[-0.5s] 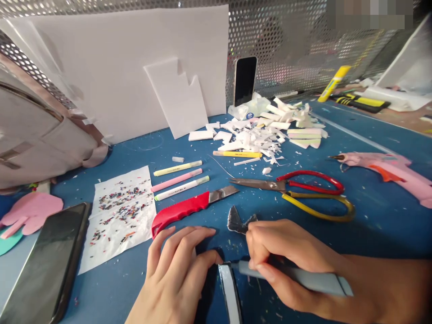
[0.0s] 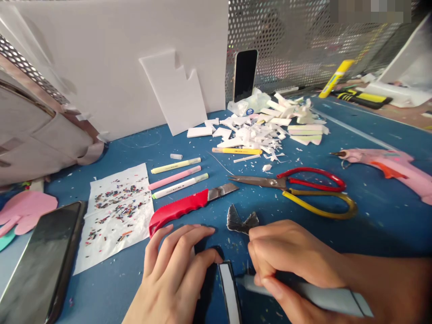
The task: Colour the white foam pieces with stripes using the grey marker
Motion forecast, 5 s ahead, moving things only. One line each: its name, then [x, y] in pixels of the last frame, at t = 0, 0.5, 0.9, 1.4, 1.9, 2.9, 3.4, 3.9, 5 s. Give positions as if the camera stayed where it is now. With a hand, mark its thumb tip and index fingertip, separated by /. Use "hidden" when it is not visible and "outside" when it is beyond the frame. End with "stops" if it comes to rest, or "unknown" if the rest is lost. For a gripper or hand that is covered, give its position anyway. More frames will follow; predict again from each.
grey marker: [304, 293] [315, 321] [316, 323] outside [325, 300] [315, 316] outside outside outside
short white foam strip with dark edges: [229, 292] [230, 294] [231, 295] [231, 295] [233, 294] [234, 294] [234, 294] [235, 295] [243, 290]
left hand: outside/[218, 261] [222, 301]/[218, 262] [217, 290]/[218, 262] [216, 290]/[219, 262] outside/[223, 260] outside/[223, 257] outside/[222, 258] outside/[224, 260] [229, 304]/[231, 245]
right hand: [264, 279]/[282, 290] [272, 309]/[293, 322] [277, 321]/outside [282, 319]/outside [276, 302]/[288, 307] outside outside outside outside

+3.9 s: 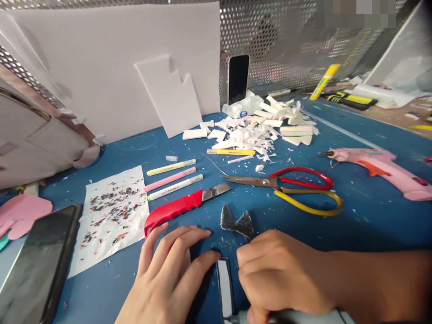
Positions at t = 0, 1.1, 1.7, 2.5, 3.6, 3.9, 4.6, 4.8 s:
grey marker: [294, 319] [309, 323] [284, 303] [288, 307] [282, 290] [292, 299] [300, 301] [305, 292]
short white foam strip with dark edges: [225, 290] [232, 282] [226, 285] [227, 284] [226, 282] [227, 282] stops
left hand: outside/[217, 258] [220, 300]/[221, 242] [209, 287]/[213, 233] [207, 287]/[213, 234] [207, 288]/[213, 235] [205, 285]/[213, 233] [207, 290]/[212, 233] [217, 299]/[211, 230]
right hand: outside [270, 323]/outside [247, 291]/[272, 303] [253, 292]/[276, 308] [249, 279]/[268, 299] [251, 280]/[269, 302] [261, 284]/[275, 304] [265, 280]/[279, 297]

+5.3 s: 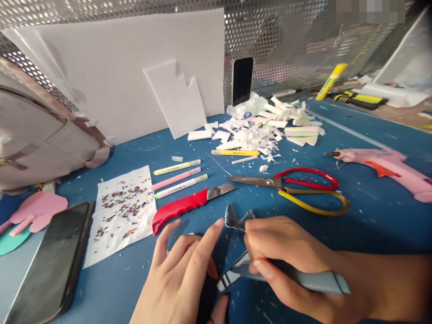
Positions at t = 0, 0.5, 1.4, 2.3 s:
grey marker: [290, 276] [296, 286] [300, 271] [295, 279]

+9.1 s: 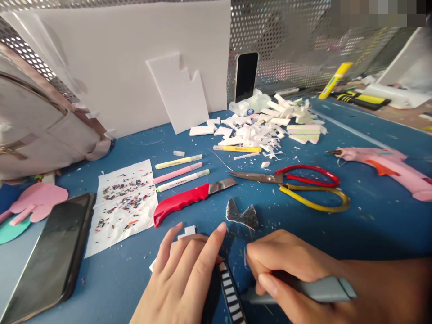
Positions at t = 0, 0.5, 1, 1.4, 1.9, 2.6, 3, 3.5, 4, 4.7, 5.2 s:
grey marker: [300, 292] [308, 310] [310, 313] [309, 317] [298, 313] [285, 288] [279, 281] [281, 281] [290, 280] hidden hidden
short white foam strip with dark edges: hidden hidden [231, 294] [232, 294] [230, 292] [231, 297] [231, 300] [231, 301] [229, 296] [222, 259] [223, 229]
right hand: [256, 283]/[285, 296] [264, 308]/[287, 316] [269, 318]/outside outside [262, 316]/[283, 320] [247, 287]/[271, 291] [244, 276]/[267, 281] [245, 269]/[270, 279] [250, 265]/[271, 280] unknown

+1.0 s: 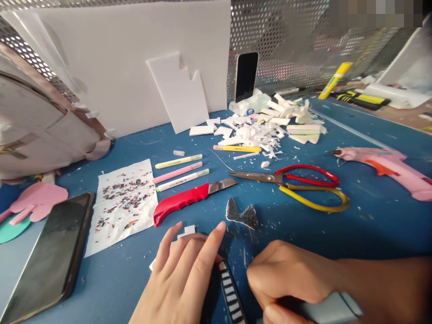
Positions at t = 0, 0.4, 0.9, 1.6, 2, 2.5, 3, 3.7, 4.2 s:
grey marker: [309, 312] [308, 316] [297, 312] [285, 287] [279, 280] [281, 280] [289, 279] hidden hidden
short white foam strip with dark edges: [231, 293] [232, 293] [230, 291] [231, 296] [231, 299] [231, 300] [229, 295] [222, 258] [223, 228]
left hand: outside/[221, 229] outside/[220, 228] outside/[221, 228] outside/[220, 228] outside/[217, 226] outside/[218, 226] outside/[218, 225] [211, 266]/[205, 203] [217, 240]/[206, 174]
right hand: [269, 317]/outside outside [261, 315]/[283, 319] [247, 286]/[271, 290] [244, 275]/[267, 280] [245, 268]/[270, 278] [250, 264]/[271, 279] unknown

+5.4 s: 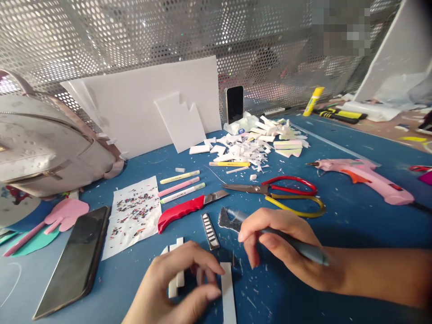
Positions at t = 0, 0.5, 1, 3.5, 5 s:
grey marker: [280, 237] [277, 218] [273, 221] [273, 267] [273, 264]
left hand: [223, 296]/[222, 274] [216, 252]/[212, 258] [216, 251]/[215, 257] unknown
right hand: [262, 238]/[247, 244] [270, 202]/[286, 243] [259, 203]/[274, 244] [238, 264]/[228, 260] [241, 261]/[232, 258]

